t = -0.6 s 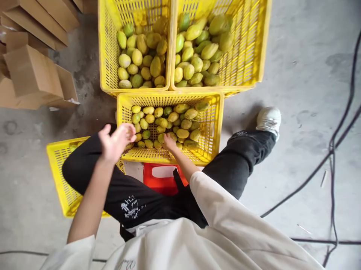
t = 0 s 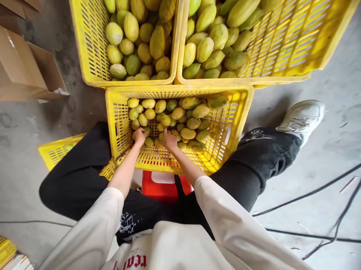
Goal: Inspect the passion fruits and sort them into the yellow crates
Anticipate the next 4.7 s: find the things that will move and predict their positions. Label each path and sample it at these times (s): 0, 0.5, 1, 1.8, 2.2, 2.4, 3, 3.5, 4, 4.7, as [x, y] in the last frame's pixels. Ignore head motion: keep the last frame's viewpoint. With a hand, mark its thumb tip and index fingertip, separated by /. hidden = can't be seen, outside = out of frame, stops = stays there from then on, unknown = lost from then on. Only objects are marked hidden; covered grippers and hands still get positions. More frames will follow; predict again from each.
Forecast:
yellow-green passion fruit: hidden hidden [147, 137] [113, 206] [127, 198] [130, 197] [141, 187] [142, 196] [144, 203] [147, 194]
yellow-green passion fruit: hidden hidden [170, 140] [230, 196] [191, 191] [191, 195] [193, 186] [185, 192] [185, 192] [191, 184]
left hand: [148, 131]/[145, 133] [150, 134]/[147, 129] [154, 135]/[150, 132] [94, 208]/[110, 189] [111, 195]/[125, 187] [118, 194]/[128, 187] [129, 184]/[141, 177] [130, 190]/[142, 185] [139, 201]/[147, 189] [144, 192]/[147, 180]
right hand: [159, 140]/[164, 131] [159, 141]/[164, 130] [174, 132]/[165, 138] [262, 215]/[216, 175] [210, 199]/[188, 179] [207, 205]/[189, 177] [212, 193]/[194, 176] [200, 201]/[186, 181] [204, 198]/[189, 178] [209, 191]/[196, 172]

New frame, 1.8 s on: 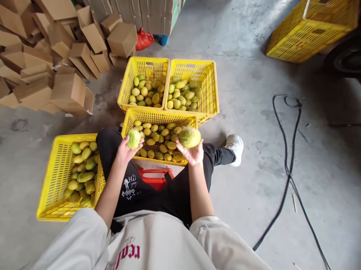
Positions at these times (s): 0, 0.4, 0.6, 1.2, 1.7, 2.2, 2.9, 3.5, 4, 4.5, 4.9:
yellow-green passion fruit: [134, 139] [140, 141] [141, 141] [147, 141] [147, 145] [149, 145] [149, 146] [146, 146] [142, 144] [144, 140] [149, 147]
yellow-green passion fruit: [190, 137] [174, 148] [174, 151] [175, 146] [171, 147] [171, 148] [174, 146] [174, 148] stops
left hand: [128, 131]/[135, 129] [133, 135]/[141, 132] [137, 134]/[143, 133] [142, 136]/[149, 134] [141, 139]/[149, 135] [147, 140]/[151, 137] [149, 141]/[151, 138] [146, 139]/[149, 138] [142, 137]/[143, 136] [138, 136]/[145, 133] [145, 139]/[154, 140]
right hand: [199, 136]/[183, 131] [183, 146]/[173, 142] [182, 149]/[173, 142] [184, 145]/[176, 140] [178, 149]/[171, 141] [180, 146]/[173, 140] [183, 145]/[176, 138] [181, 145]/[175, 140] stops

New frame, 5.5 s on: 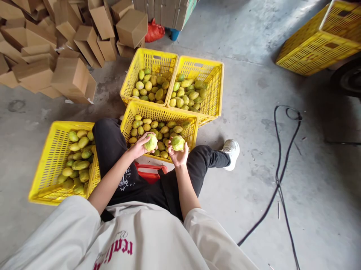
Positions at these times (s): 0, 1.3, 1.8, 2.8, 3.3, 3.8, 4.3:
yellow-green passion fruit: [178, 143] [174, 145] [170, 144] stops
left hand: [149, 136]/[154, 134] [147, 136]/[153, 137] [147, 134]/[151, 138] [143, 129]/[148, 133] [146, 133]/[152, 137] [148, 134]/[153, 140] [145, 132]/[147, 137]
right hand: [185, 142]/[179, 137] [181, 142]/[174, 139] [181, 143]/[174, 138] [180, 142]/[174, 137] stops

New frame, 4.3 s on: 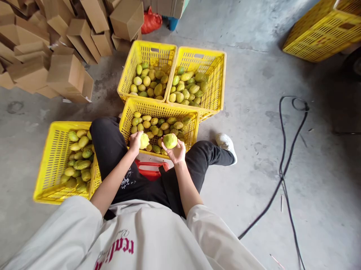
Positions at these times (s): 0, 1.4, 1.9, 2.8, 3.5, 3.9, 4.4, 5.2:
yellow-green passion fruit: [143, 141] [145, 141] [145, 142] [150, 141] [148, 137] stops
left hand: [143, 130]/[146, 136] [143, 131]/[150, 136] [144, 131]/[149, 137] [149, 131]/[154, 134] [147, 131]/[151, 132] [147, 132]/[148, 129] [144, 128]/[151, 132] [145, 131]/[150, 131]

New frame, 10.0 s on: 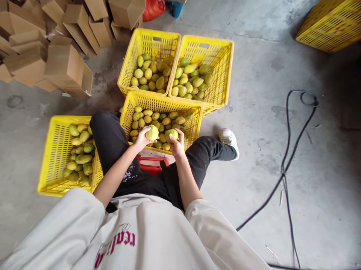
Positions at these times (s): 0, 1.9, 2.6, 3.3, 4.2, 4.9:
left hand: [151, 128]/[152, 128] [159, 133]/[155, 130] [156, 130]/[154, 128] [158, 133]/[154, 131] [155, 130]/[152, 129] [157, 132]/[152, 128]
right hand: [170, 135]/[176, 130] [165, 137]/[168, 129] [164, 139]/[167, 131] [165, 137]/[169, 131] [164, 138]/[168, 130] [162, 138]/[166, 130]

